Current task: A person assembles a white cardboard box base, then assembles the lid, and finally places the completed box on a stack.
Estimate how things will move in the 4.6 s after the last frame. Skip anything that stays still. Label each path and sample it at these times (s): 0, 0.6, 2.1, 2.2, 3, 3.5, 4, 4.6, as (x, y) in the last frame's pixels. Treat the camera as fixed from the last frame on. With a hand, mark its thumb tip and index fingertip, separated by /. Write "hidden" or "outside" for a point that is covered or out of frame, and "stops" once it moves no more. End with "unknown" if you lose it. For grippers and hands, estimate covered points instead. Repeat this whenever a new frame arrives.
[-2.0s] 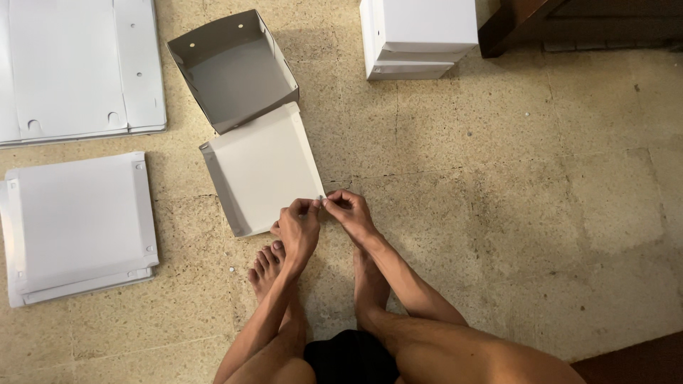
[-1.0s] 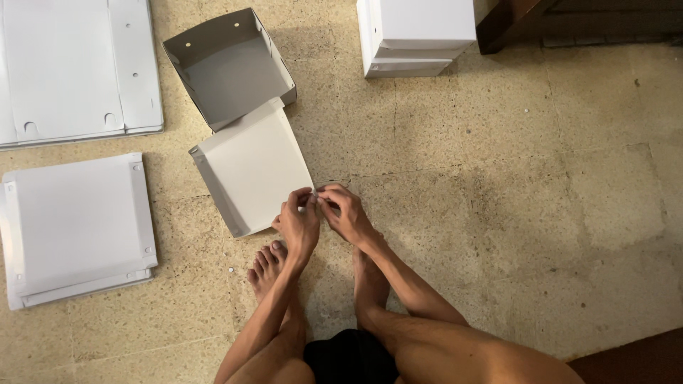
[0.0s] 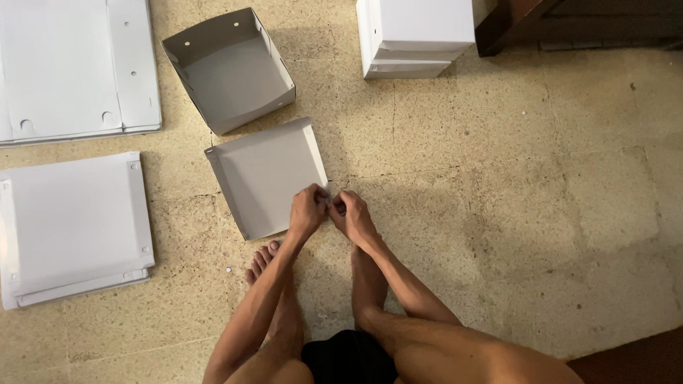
shallow white cardboard box lid: (267, 178) (269, 178) (282, 179) stops
left hand: (324, 201)/(326, 197) (323, 199)/(320, 194) (327, 222)/(324, 198) (328, 221)/(324, 197) (327, 222)/(322, 196) (327, 221)/(322, 196) (315, 142)/(314, 131) (318, 128)/(318, 126)
right hand: (330, 206)/(334, 206) (326, 205)/(334, 213) (329, 216)/(341, 218) (328, 216)/(341, 217) (327, 215)/(342, 214) (330, 212)/(341, 215) (333, 161)/(344, 171) (331, 141)/(328, 140)

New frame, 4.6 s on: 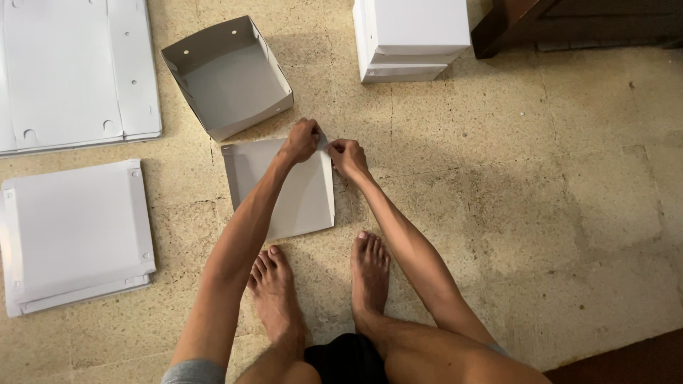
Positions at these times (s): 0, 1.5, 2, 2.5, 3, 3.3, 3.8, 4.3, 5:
shallow white cardboard box lid: (280, 188) (272, 199) stops
left hand: (317, 134)/(318, 133) (311, 155)/(309, 151) (312, 155)/(311, 152) (314, 158)/(315, 158) (312, 156)/(315, 158) (312, 157)/(314, 161) (310, 157)/(312, 159) stops
right hand: (330, 148)/(327, 146) (317, 154)/(316, 153) stops

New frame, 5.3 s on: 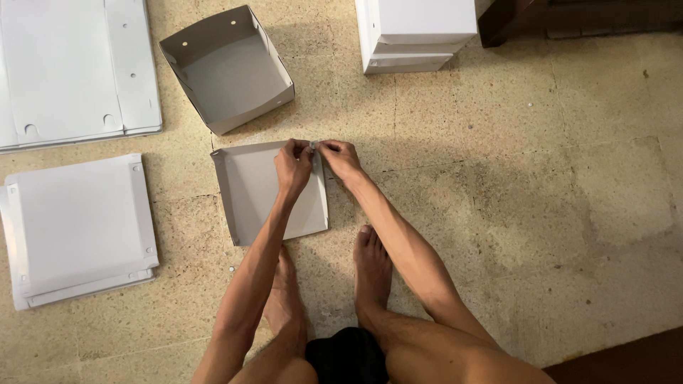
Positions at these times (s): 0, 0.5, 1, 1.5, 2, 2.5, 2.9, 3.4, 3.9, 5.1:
left hand: (309, 150)/(310, 147) (312, 148)/(312, 152) (307, 153)/(312, 148) (304, 162)/(310, 149) (306, 161)/(313, 150) (298, 169)/(306, 156) (296, 172)/(300, 162) (295, 173)/(299, 165) (291, 158)/(292, 142) (298, 161)/(304, 142)
right hand: (314, 145)/(313, 144) (309, 146)/(310, 148) (317, 156)/(308, 149) (320, 161)/(309, 147) (309, 152)/(312, 151) (311, 151)/(316, 156) (307, 155)/(313, 157) (309, 154)/(313, 159) (315, 151)/(316, 153) (315, 155)/(317, 158)

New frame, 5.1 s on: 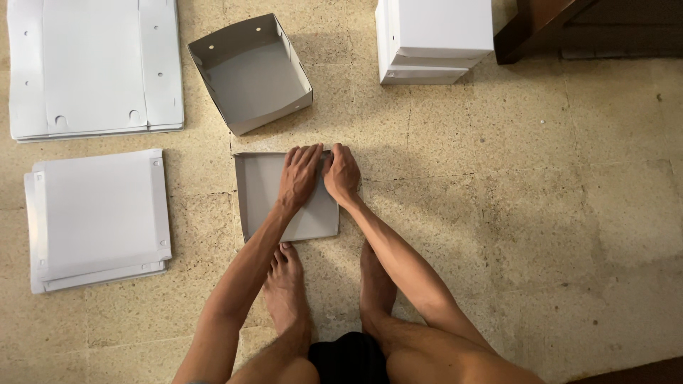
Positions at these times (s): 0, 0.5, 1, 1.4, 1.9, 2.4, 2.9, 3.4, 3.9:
shallow white cardboard box lid: (287, 195) (287, 195) (287, 195) (287, 193) (346, 181) (329, 181) (323, 182) (320, 184) (311, 174)
left hand: (314, 163)/(322, 145) (317, 166)/(322, 149) (315, 165)/(321, 147) (304, 170)/(308, 150) (335, 177)/(338, 165) (357, 179)/(352, 168) (374, 159)/(380, 158) (365, 155)/(368, 155) (366, 160)/(371, 159)
right hand: (330, 158)/(332, 161) (329, 157)/(333, 159) (330, 157)/(332, 159) (327, 153)/(328, 150) (392, 195)/(400, 186) (356, 208)/(363, 217) (385, 162)/(387, 159) (382, 163)/(381, 164) (365, 168)/(365, 166)

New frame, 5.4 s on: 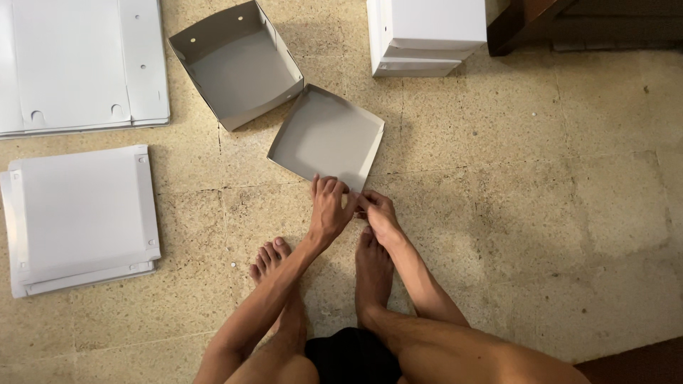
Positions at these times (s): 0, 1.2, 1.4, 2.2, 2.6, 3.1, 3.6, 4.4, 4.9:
shallow white cardboard box lid: (327, 139) (317, 132) (316, 131) (316, 133) (313, 131) (339, 139) (363, 160) stops
left hand: (353, 194)/(347, 194) (332, 189)/(332, 189) (331, 190)/(333, 191) (331, 194)/(334, 190) (328, 196)/(330, 186) (331, 202)/(336, 201) (328, 208)/(331, 206) stops
right hand: (354, 195)/(352, 198) (333, 187)/(331, 188) (335, 186)/(332, 185) (332, 191)/(329, 187) (343, 202)/(327, 187) (341, 199)/(341, 195) (333, 204)/(336, 205) stops

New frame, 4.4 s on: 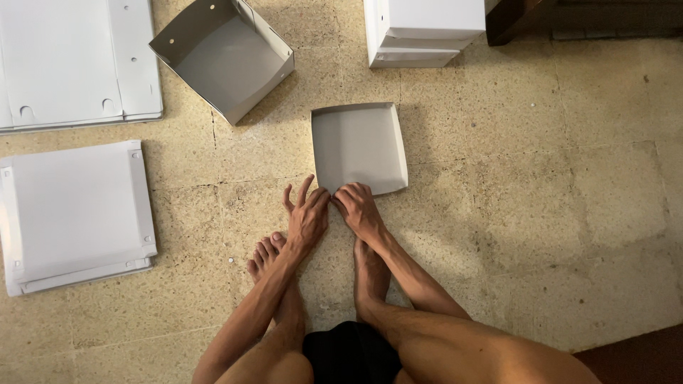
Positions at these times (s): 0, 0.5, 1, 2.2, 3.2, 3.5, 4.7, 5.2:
left hand: (325, 201)/(329, 199) (328, 201)/(326, 200) (325, 201)/(319, 189) (320, 199)/(317, 184) (321, 200)/(315, 175) stops
right hand: (334, 199)/(336, 201) (332, 198)/(338, 201) (330, 196)/(334, 199) (324, 194)/(327, 195) (335, 198)/(336, 181) (383, 208)/(408, 175) (384, 195)/(391, 179) (385, 195)/(392, 178)

